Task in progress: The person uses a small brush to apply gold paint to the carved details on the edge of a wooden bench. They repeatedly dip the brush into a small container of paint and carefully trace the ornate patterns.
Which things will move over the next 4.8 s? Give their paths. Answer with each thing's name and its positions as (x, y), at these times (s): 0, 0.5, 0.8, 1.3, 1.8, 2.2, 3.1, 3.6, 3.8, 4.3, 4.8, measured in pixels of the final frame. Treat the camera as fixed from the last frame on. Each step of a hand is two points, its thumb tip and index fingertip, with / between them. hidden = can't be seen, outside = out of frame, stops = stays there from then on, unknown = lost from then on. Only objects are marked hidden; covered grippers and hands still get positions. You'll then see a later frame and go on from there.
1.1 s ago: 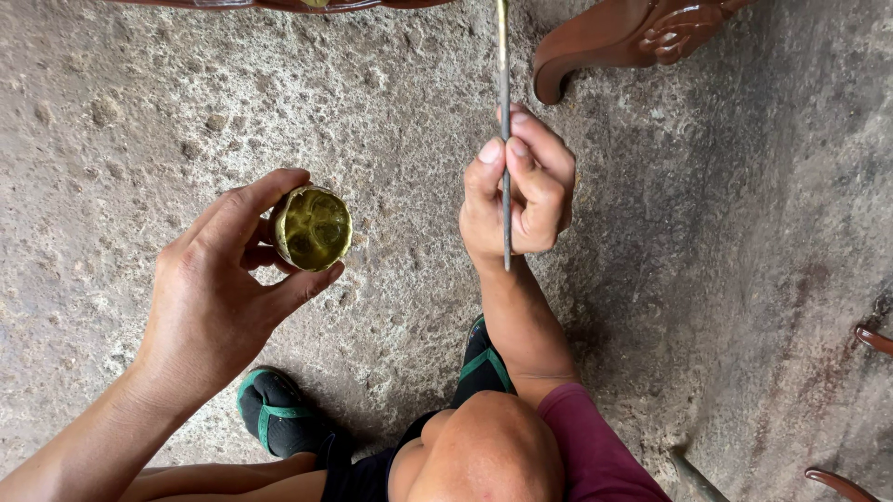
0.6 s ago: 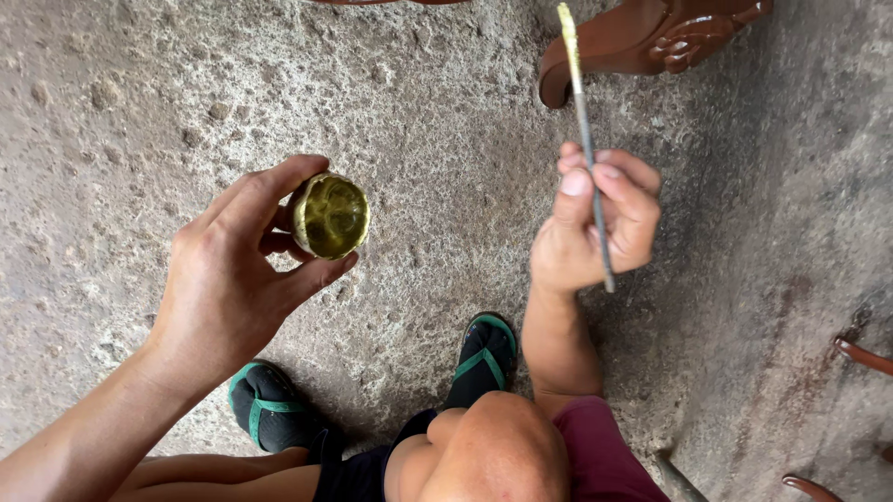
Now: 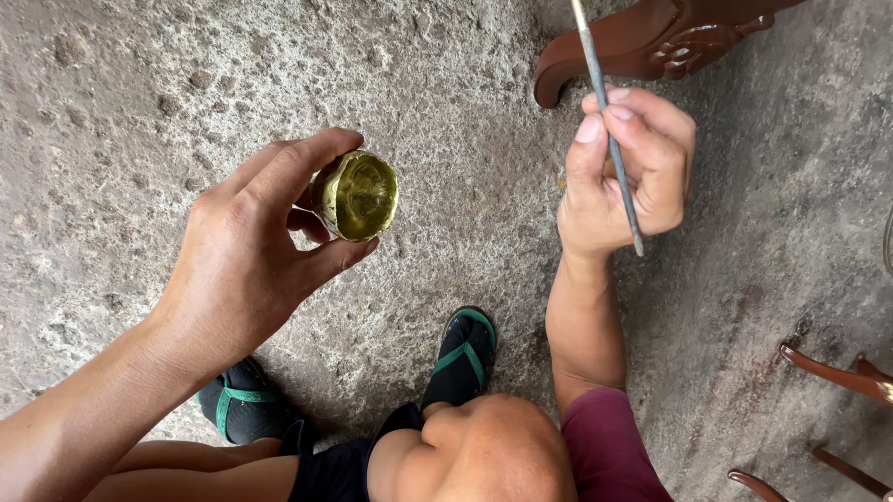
small gold paint cup: (356, 197) (361, 195) (361, 193) (361, 194) (361, 194) (355, 195) (388, 201) (387, 198) (385, 198) (377, 186) (372, 189)
thin gray paintbrush: (607, 117) (628, 125) (647, 93) (660, 91) (661, 87) (674, 90) (520, 288) (557, 241) (570, 217) (609, 132) (607, 122)
left hand: (368, 238)/(358, 139) (370, 239)/(360, 139) (371, 238)/(361, 138) (369, 237)/(359, 137) (371, 238)/(357, 137) (367, 237)/(356, 139) (395, 245)/(388, 142) (395, 244)/(389, 143) (394, 244)/(386, 140) (380, 234)/(375, 128) (377, 236)/(373, 132)
right hand: (598, 115)/(619, 111) (625, 134)/(643, 132) (670, 105)/(670, 113) (673, 95)/(673, 104) (688, 89)/(679, 101) (704, 112)/(693, 111) (480, 262)/(505, 257) (543, 235)/(552, 231) (581, 210)/(574, 221) (600, 144)/(625, 140) (595, 117)/(615, 111)

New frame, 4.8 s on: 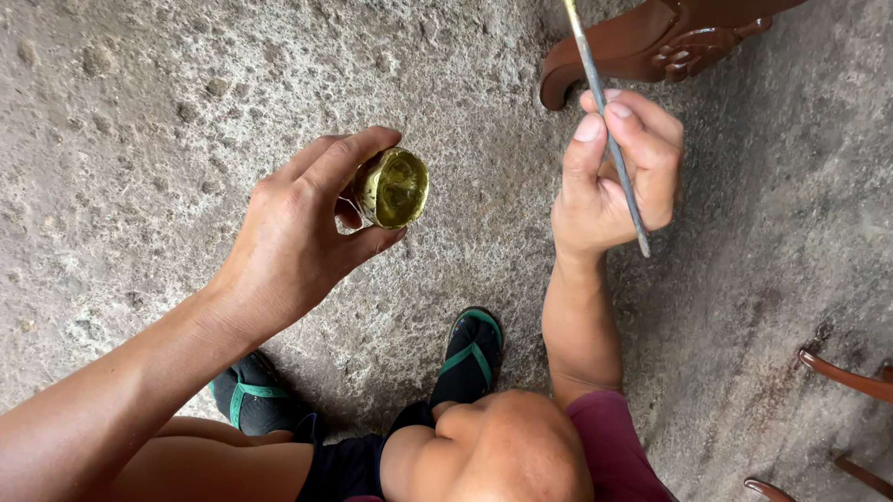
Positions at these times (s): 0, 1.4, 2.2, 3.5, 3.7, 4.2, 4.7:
thin gray paintbrush: (607, 123) (620, 133) (613, 116) (578, 113) (572, 116) (563, 112) (561, 107)
left hand: (396, 233)/(393, 136) (394, 226)/(390, 133) (393, 227)/(388, 134) (388, 230)/(373, 133) stops
right hand: (596, 119)/(615, 113) (610, 126)/(630, 120) (602, 117)/(620, 112) (568, 125)/(578, 134) (562, 129)/(573, 135) (554, 126)/(567, 131) (550, 130)/(568, 131)

